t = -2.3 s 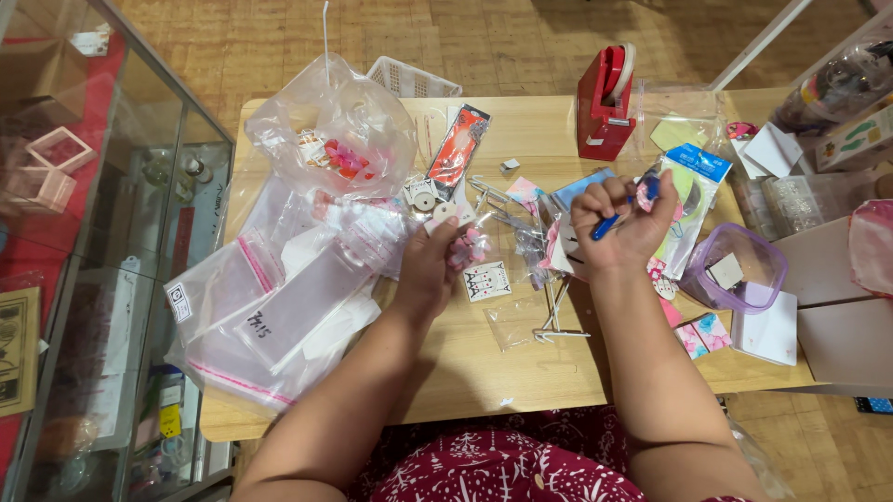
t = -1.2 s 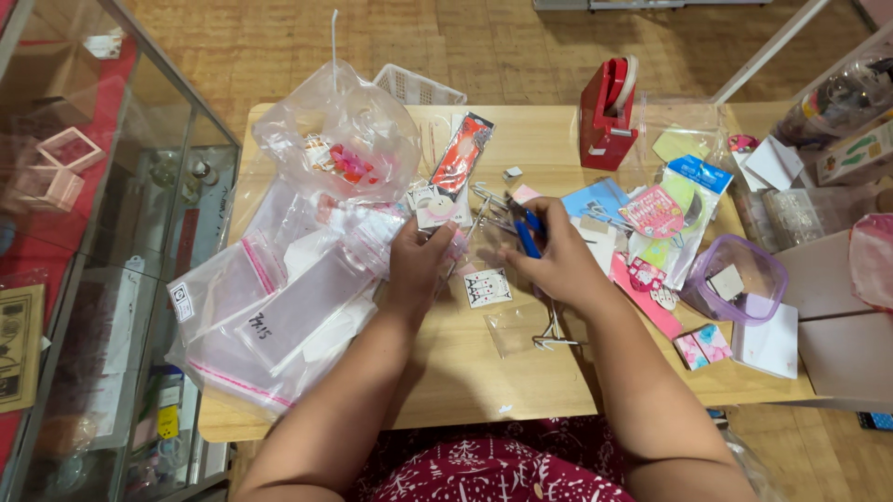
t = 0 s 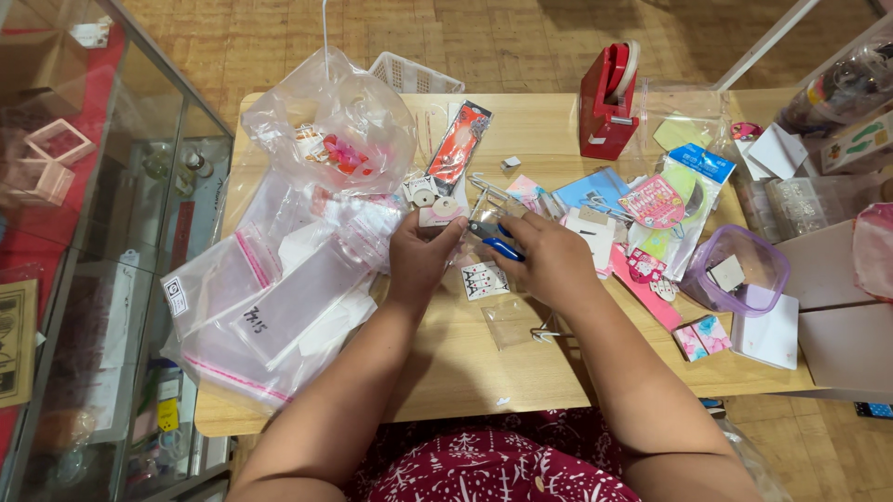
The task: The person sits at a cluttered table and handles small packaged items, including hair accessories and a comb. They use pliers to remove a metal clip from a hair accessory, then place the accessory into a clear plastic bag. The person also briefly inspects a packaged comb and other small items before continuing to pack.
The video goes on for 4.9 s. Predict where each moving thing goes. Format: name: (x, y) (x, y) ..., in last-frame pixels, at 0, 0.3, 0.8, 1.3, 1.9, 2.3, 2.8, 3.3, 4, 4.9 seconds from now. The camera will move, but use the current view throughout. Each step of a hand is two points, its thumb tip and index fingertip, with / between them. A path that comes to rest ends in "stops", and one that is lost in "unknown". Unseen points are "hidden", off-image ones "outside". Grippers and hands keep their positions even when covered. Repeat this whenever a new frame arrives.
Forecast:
blue-handled cutting pliers: (493, 238) (493, 239) (491, 236) (498, 232) (546, 204) (538, 205) (497, 230) (497, 231) (495, 232) (491, 240)
small card with pink hair accessory: (441, 212) (441, 213) (442, 211) (446, 216) (469, 223) (484, 235) (465, 217) (464, 218) (465, 217) (458, 224)
clear packet of pink flower accessories: (458, 248) (458, 249) (460, 247) (457, 250) (504, 234) (502, 217) (478, 186) (476, 184) (472, 182) (465, 190)
left hand: (461, 220)/(457, 214) (461, 221)/(457, 213) (460, 220)/(456, 210) (442, 217)/(450, 210) (466, 232)/(468, 212) (480, 239)/(488, 244) (465, 225)/(476, 235) (467, 227)/(479, 238) (469, 229)/(480, 241) (458, 216)/(475, 215)
right hand: (490, 255)/(503, 224) (493, 254)/(502, 223) (492, 253)/(500, 224) (494, 248)/(507, 216) (520, 219)/(529, 204) (520, 214)/(542, 194) (486, 246)/(505, 216) (487, 247)/(503, 219) (484, 247)/(500, 217) (479, 251)/(497, 226)

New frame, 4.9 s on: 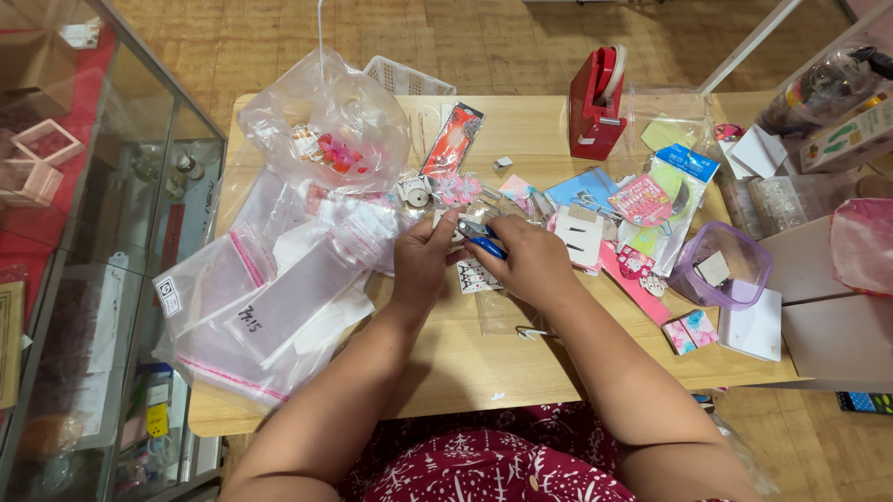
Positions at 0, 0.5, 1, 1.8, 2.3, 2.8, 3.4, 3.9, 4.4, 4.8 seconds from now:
small card with pink hair accessory: (449, 223) (442, 215) (445, 214) (429, 221) (430, 222) (439, 216) (429, 215) (435, 206) stops
clear packet of pink flower accessories: (456, 190) (436, 178) (440, 178) (431, 191) (431, 191) (433, 194) (433, 190) (454, 232) stops
left hand: (449, 216)/(466, 214) (433, 210)/(450, 217) (447, 215)/(460, 213) (449, 216)/(444, 208) (438, 212)/(444, 209) (443, 215)/(449, 209) (439, 220)/(438, 216) (439, 215)/(441, 222) stops

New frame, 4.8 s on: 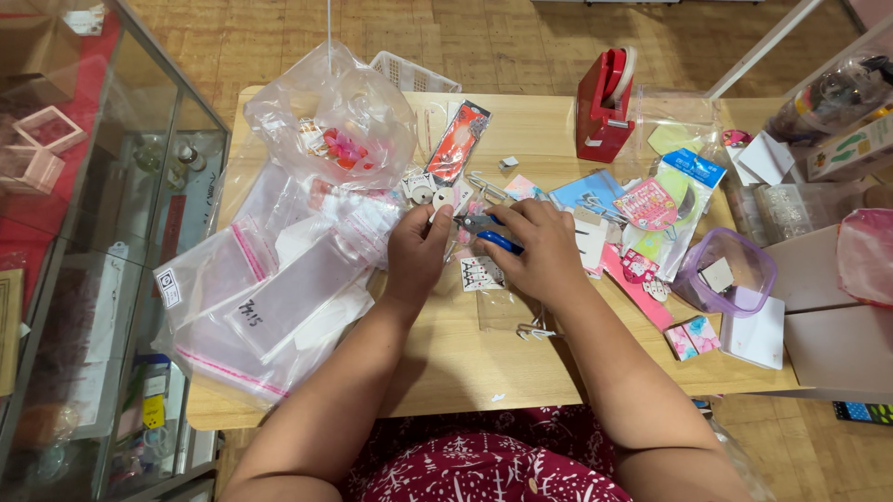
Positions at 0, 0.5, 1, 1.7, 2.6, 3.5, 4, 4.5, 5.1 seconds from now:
blue-handled cutting pliers: (488, 231) (489, 233) (488, 234) (529, 212) (486, 231) (484, 232) (523, 207) (487, 231) (487, 233)
small card with pink hair accessory: (442, 202) (444, 203) (447, 201) (482, 212) (453, 219) (454, 217) (444, 215) (456, 221) (440, 212)
clear packet of pink flower accessories: (460, 234) (460, 235) (461, 236) (485, 238) (454, 242) (454, 234) (454, 207) (450, 203) (445, 198)
left hand: (449, 210)/(452, 219) (454, 211)/(453, 219) (451, 210)/(455, 216) (462, 219)/(465, 214) (447, 210)/(448, 191) (447, 211)/(445, 196) (429, 206)/(429, 192) (448, 216)/(445, 202) (431, 206)/(425, 193)
right hand: (483, 246)/(493, 211) (480, 245)/(491, 215) (484, 245)/(495, 220) (503, 220)/(510, 209) (480, 249)/(495, 212) (479, 248)/(491, 218) (512, 221)/(511, 213) (481, 247)/(495, 212) (481, 249)/(493, 217)

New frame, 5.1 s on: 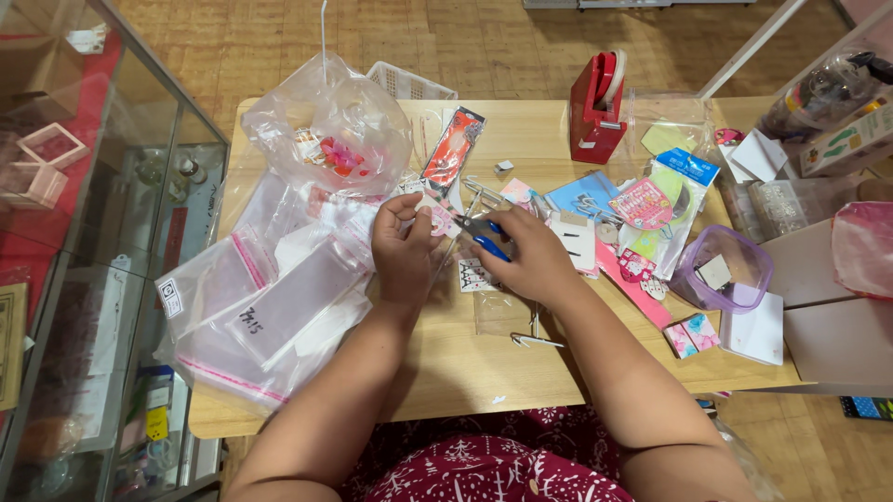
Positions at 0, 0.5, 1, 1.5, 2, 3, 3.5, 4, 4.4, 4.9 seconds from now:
blue-handled cutting pliers: (483, 236) (484, 233) (482, 230) (480, 232) (480, 235) (484, 234) (482, 234) (481, 234) (509, 226) (488, 280)
clear packet of pink flower accessories: (441, 202) (437, 199) (433, 189) (431, 189) (431, 191) (437, 186) (432, 197) (427, 204) (423, 205) (432, 208)
left hand: (428, 211)/(421, 197) (438, 218)/(417, 195) (439, 221)/(424, 201) (439, 219)/(424, 198) (437, 218)/(423, 200) (452, 221)/(435, 202) (444, 214)/(438, 203) (437, 210)/(439, 207) (418, 210)/(419, 206) (420, 224)/(425, 203)
right hand: (478, 251)/(488, 220) (485, 249)/(493, 212) (481, 247)/(491, 207) (477, 246)/(485, 212) (468, 248)/(467, 232) (478, 249)/(473, 232) (477, 250)/(472, 231) (480, 250)/(485, 217) (497, 238)/(503, 212) (478, 288)/(470, 243)

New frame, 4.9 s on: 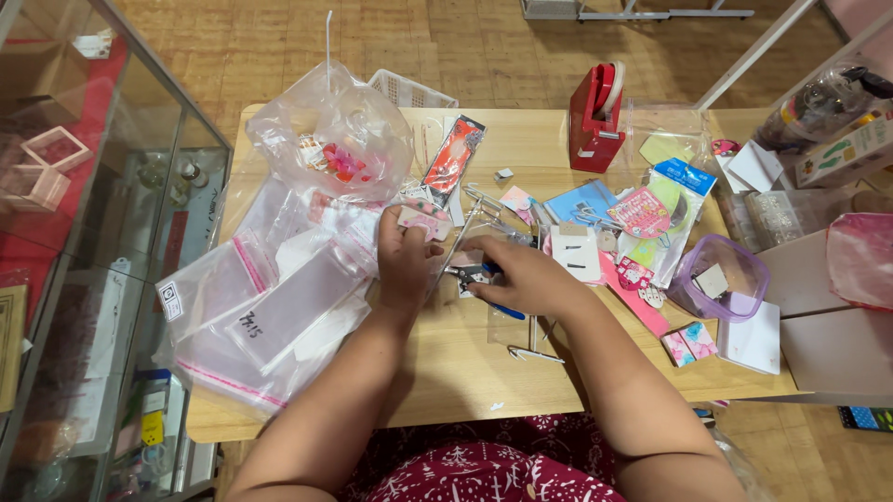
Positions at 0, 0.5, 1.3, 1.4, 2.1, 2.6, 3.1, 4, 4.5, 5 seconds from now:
blue-handled cutting pliers: (486, 286) (482, 283) (482, 283) (482, 283) (482, 283) (482, 283) (482, 283) (482, 283) (518, 262) (474, 286)
small card with pink hair accessory: (424, 223) (465, 243) (466, 239) (464, 238) (447, 228) (449, 235) (456, 230) (443, 214) (400, 210) (398, 213)
clear packet of pink flower accessories: (431, 213) (483, 237) (491, 243) (490, 243) (506, 232) (508, 231) (503, 232) (499, 237) (464, 305) (454, 324)
left hand: (419, 229)/(424, 209) (459, 243)/(472, 232) (483, 253)/(461, 220) (477, 252)/(459, 217) (451, 236)/(458, 215) (468, 239)/(452, 211) (468, 249)/(454, 207) (443, 235)/(446, 211) (393, 221)/(428, 197) (377, 205)/(425, 192)
right hand: (475, 293)/(467, 249) (474, 272)/(476, 202) (483, 258)/(487, 208) (481, 257)/(487, 207) (486, 250)/(502, 194) (483, 253)/(503, 191) (482, 253)/(498, 193) (483, 252)/(494, 197) (454, 344)/(434, 275) (481, 327)/(465, 255)

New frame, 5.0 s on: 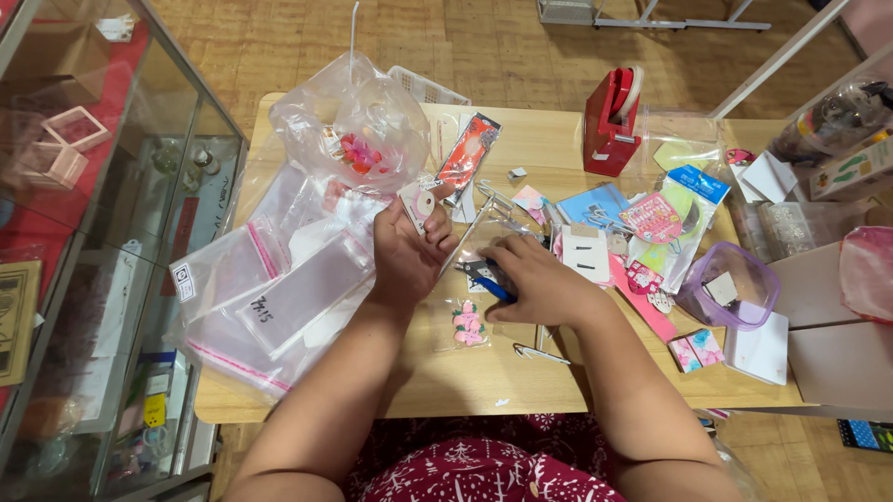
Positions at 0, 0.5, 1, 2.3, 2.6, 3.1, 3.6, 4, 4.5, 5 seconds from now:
blue-handled cutting pliers: (490, 282) (514, 247) (533, 220) (515, 246) (514, 226) (506, 228) (499, 230) (501, 228) (497, 231) (496, 235)
small card with pink hair accessory: (417, 206) (421, 203) (445, 210) (483, 233) (462, 214) (468, 217) (468, 226) stops
left hand: (397, 198)/(445, 187) (407, 193)/(454, 195) (429, 201)/(469, 197) (474, 225)/(483, 228) (457, 217)/(453, 201) (466, 221)/(467, 211) (464, 220)/(455, 236) (466, 220)/(460, 237) (461, 218)/(463, 218) (457, 216)/(458, 222)
right hand: (492, 324)/(480, 251) (512, 267)/(509, 223) (524, 224)/(512, 199) (500, 249)/(497, 232) (507, 237)/(514, 211) (495, 241)/(508, 210) (497, 243)/(505, 207) (496, 237)/(505, 212) (483, 242)/(503, 218) (485, 246)/(501, 216)

